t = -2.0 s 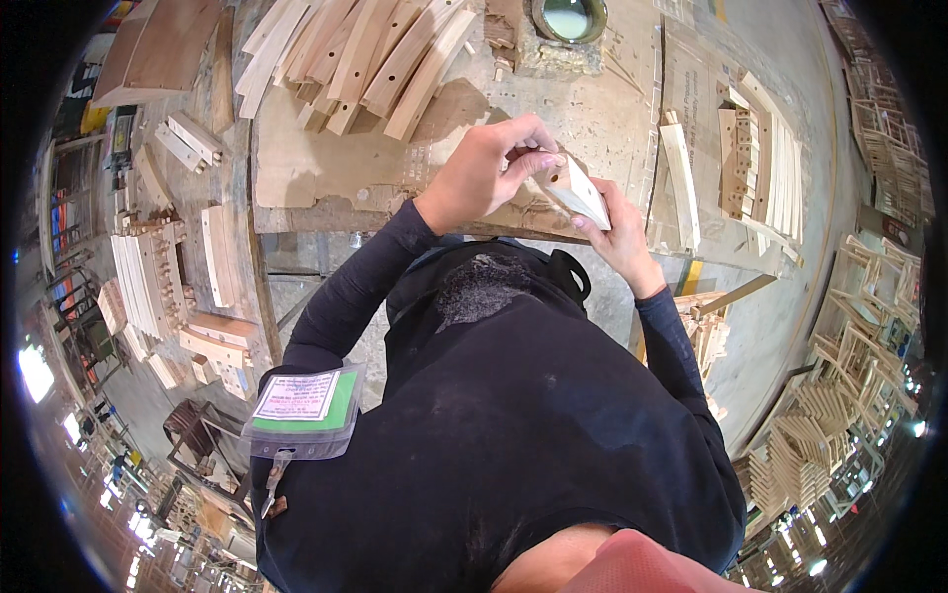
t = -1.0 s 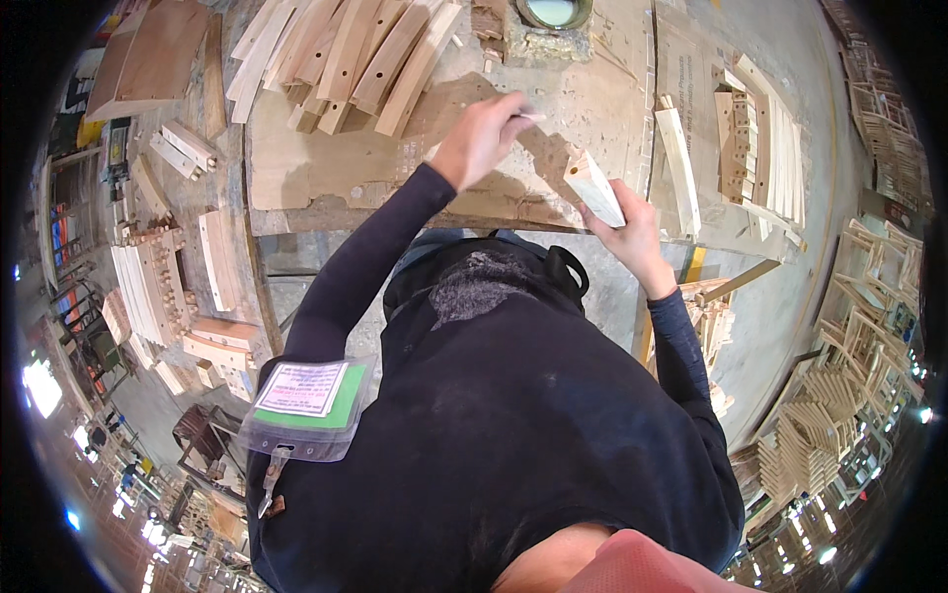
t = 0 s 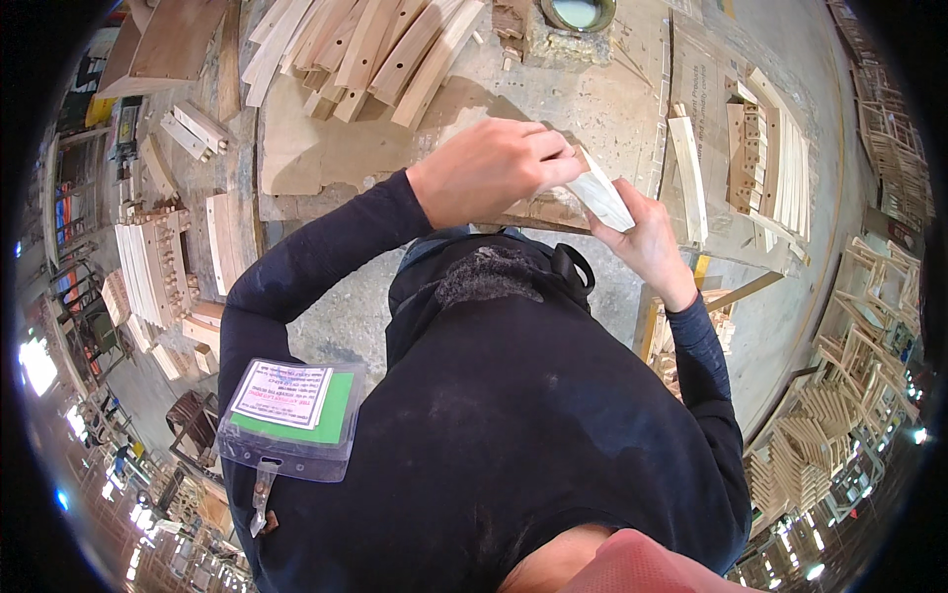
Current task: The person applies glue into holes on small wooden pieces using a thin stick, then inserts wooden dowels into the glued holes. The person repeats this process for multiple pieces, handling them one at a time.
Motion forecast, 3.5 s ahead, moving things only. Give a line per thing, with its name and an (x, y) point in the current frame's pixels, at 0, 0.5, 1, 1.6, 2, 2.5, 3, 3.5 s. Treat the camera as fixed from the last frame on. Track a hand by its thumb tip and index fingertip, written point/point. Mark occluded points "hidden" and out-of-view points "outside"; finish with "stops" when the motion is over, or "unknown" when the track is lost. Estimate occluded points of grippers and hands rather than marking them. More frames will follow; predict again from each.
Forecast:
curved wooden piece with holes: (598, 190) (615, 180) (692, 200) (667, 175) (664, 166) (676, 175) stops
small wooden dowel: hidden hidden hidden (538, 107) (604, 156) (616, 161) (624, 151) (628, 148)
left hand: (539, 179)/(567, 167) (551, 151)/(571, 132) (516, 67)/(512, 54) (525, 105)/(539, 98) (601, 165)/(602, 150) (599, 171)/(613, 158) (609, 172)/(627, 146) (556, 136)/(578, 141)
right hand: (593, 219)/(603, 197) (620, 202)/(632, 183) (721, 165)/(717, 178) (699, 147)/(697, 161) (695, 133)/(692, 150) (712, 151)/(713, 171) (714, 150)/(715, 169) (706, 151)/(707, 168)

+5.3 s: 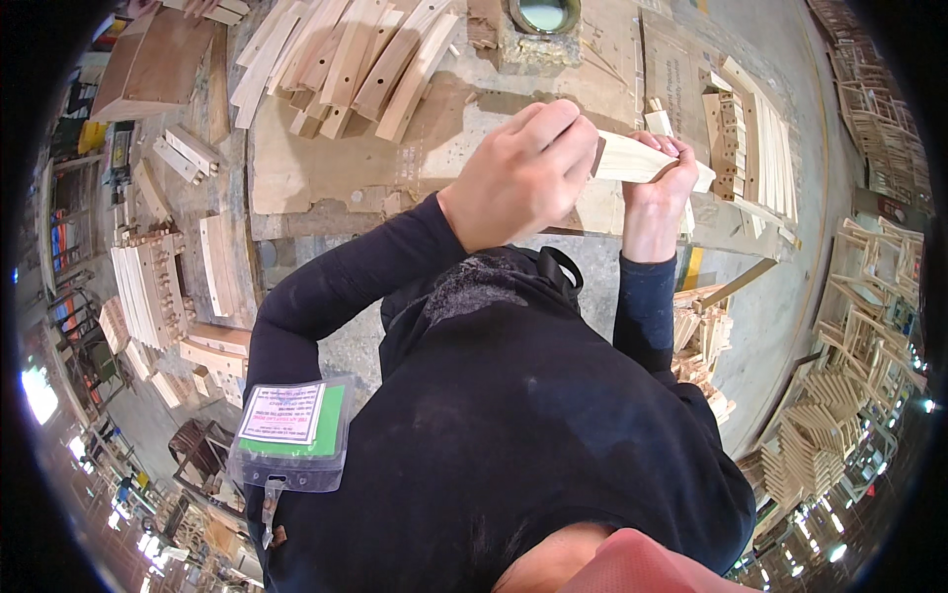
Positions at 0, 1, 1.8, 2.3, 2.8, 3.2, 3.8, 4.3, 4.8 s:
curved wooden piece with holes: (646, 162) (665, 180) (668, 156) (659, 156) stops
curved wooden piece with holes: (415, 76) (415, 76) (418, 60) (453, 78) (513, 108) (532, 128) (543, 147) (537, 170) (527, 201)
small wooden dowel: hidden hidden hidden hidden hidden hidden (450, 85) (475, 121) hidden
left hand: (571, 171)/(590, 142) (569, 190)/(592, 178) (422, 113)/(417, 100) (465, 164)/(444, 146) (440, 77)/(447, 58) (438, 94)/(442, 87) (445, 93)/(461, 98) (476, 123)/(491, 122) (474, 182)/(494, 169)
right hand: (676, 138)/(677, 157) (701, 144)/(702, 168) (641, 162)/(665, 144) (475, 132)/(491, 109) (515, 157)/(527, 137) (531, 173)/(544, 151) (542, 187)/(554, 160) (538, 205)/(551, 179) (536, 233)/(553, 202)

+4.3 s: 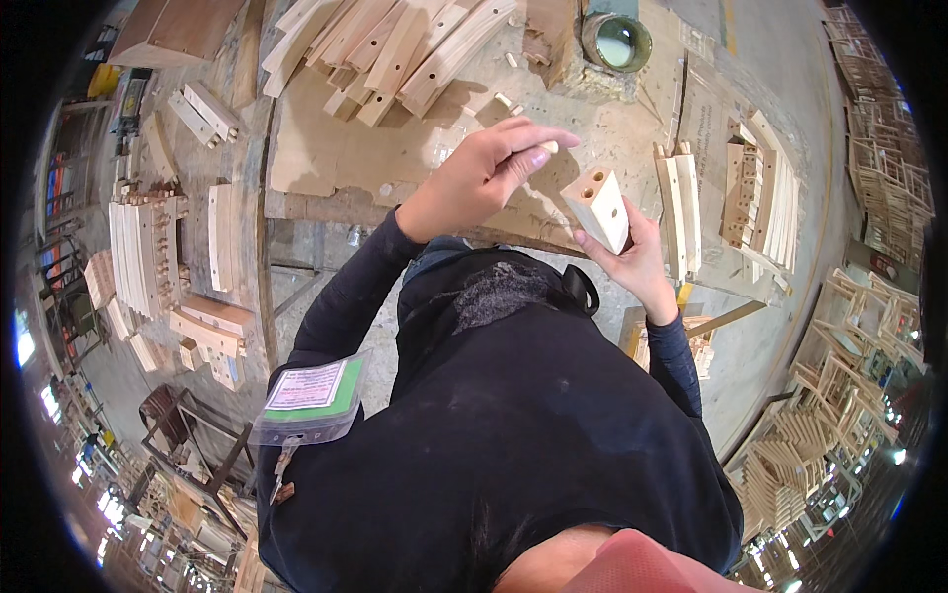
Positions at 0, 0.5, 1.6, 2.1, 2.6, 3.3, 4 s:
curved wooden piece with holes: (598, 209) (587, 236) (598, 233) (587, 232) (593, 228) (595, 223) (707, 202)
small wooden dowel: (547, 148) hidden (577, 192) (559, 195) (558, 188) (554, 185) hidden
small wooden dowel: hidden hidden (512, 175) (555, 221) (553, 216) (552, 211) hidden
left hand: (549, 152)/(561, 152) (537, 209)/(561, 202) (501, 177)/(519, 159) (540, 222)/(540, 209) (523, 215)/(542, 215) (550, 214)/(538, 212) (473, 113)/(468, 103)
right hand: (578, 234)/(592, 210) (573, 261)/(592, 234) (578, 262)/(596, 227) (572, 262)/(592, 233) (579, 252)/(599, 219) (590, 245)/(611, 216) (736, 165)/(727, 178)

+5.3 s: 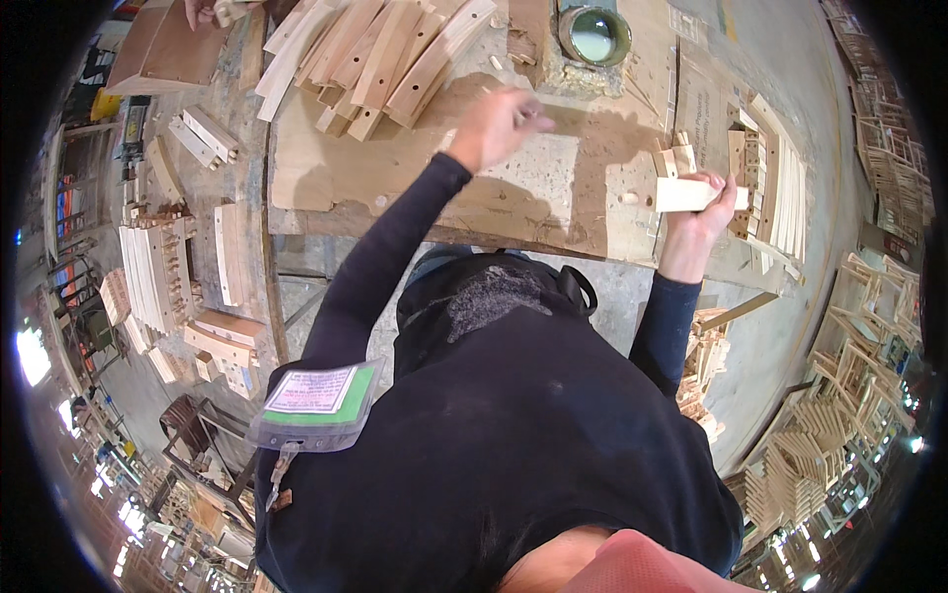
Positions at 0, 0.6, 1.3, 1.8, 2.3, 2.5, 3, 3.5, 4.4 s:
curved wooden piece with holes: (696, 196) (674, 190) (679, 181) (683, 188) (686, 185) (684, 188) (689, 193) (652, 190) (630, 182)
curved wooden piece with holes: (437, 59) (437, 59) (437, 59) (437, 59) (437, 59) (437, 59) (437, 59) (445, 47) (584, 187)
small wooden dowel: hidden (595, 157) (620, 177) (637, 191) hidden hidden hidden hidden hidden
left hand: (543, 123)/(542, 111) (593, 168)/(590, 149) (613, 203)/(625, 194) (632, 205)/(627, 190) (620, 200)/(628, 190) (623, 200)/(629, 193) (589, 197)/(583, 175) (443, 93)/(420, 80) (522, 72)/(532, 58)
right hand: (730, 174)/(721, 186) (705, 165)/(699, 179) (716, 166)/(705, 175) (715, 177)/(704, 185) (720, 170)/(711, 181) (719, 174)/(708, 181) (704, 167)/(697, 169) (645, 153)/(670, 133) (563, 210)/(575, 206)

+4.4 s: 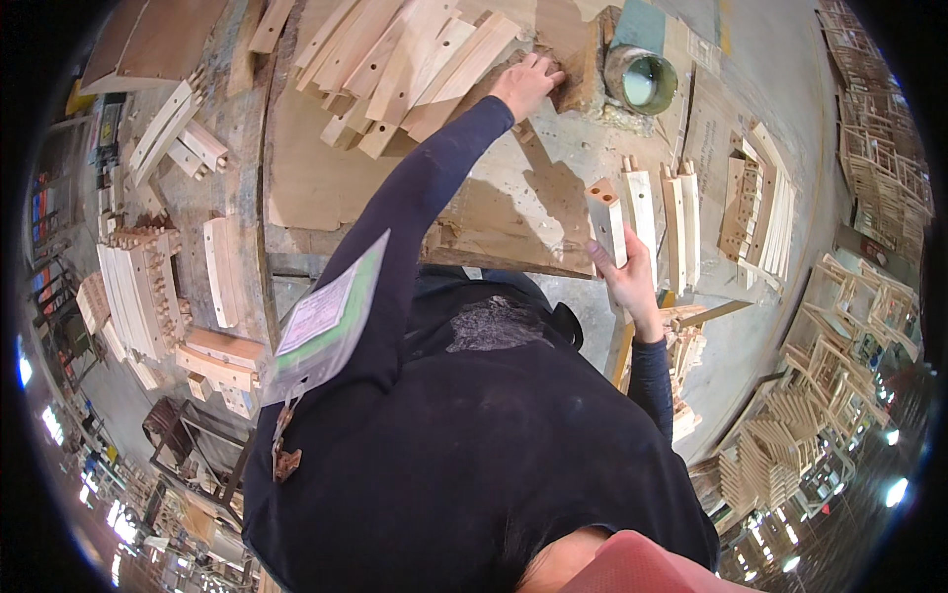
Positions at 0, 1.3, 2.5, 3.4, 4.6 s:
curved wooden piece with holes: (607, 222) (615, 272) (619, 287) (611, 272) (485, 147)
left hand: (543, 88)/(555, 73) (579, 261)/(585, 254) (598, 286)/(621, 281) (580, 276)/(606, 260) (179, 45)/(178, 37)
right hand: (587, 244)/(595, 238) (592, 273)/(607, 260) (590, 283)/(602, 265) (587, 268)/(596, 254) (482, 186)/(510, 191)

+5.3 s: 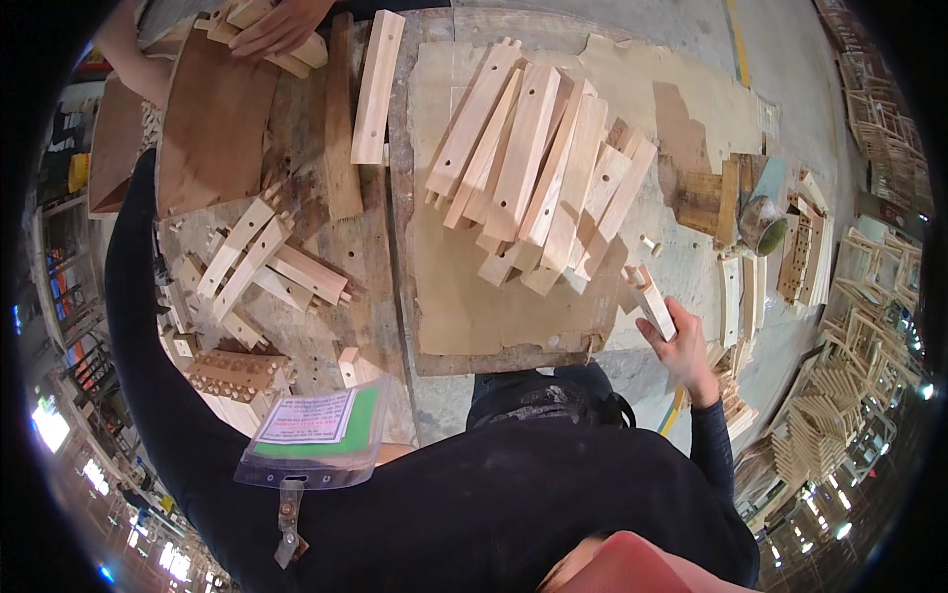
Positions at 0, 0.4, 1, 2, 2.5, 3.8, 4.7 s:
curved wooden piece with holes: (653, 304) (669, 313) (697, 318) (769, 340) (756, 336) (752, 328) (766, 326)
handful of wooden dowels: hidden (89, 198) (655, 212) (662, 240) stops
small wooden dowel: hidden hidden hidden hidden (759, 355) (764, 376) (766, 371)
left hand: (178, 111)/(169, 114) (84, 173)/(98, 163) (656, 218)/(646, 204) (702, 330)/(705, 323) (762, 362)/(760, 351) (758, 381)/(759, 378) (756, 372)/(766, 372)
right hand: (641, 323)/(661, 321) (657, 332)/(675, 330) (691, 335)/(701, 325) (769, 330)/(759, 331) (743, 348)/(739, 339) (778, 303)/(773, 317) (795, 308)/(787, 321)

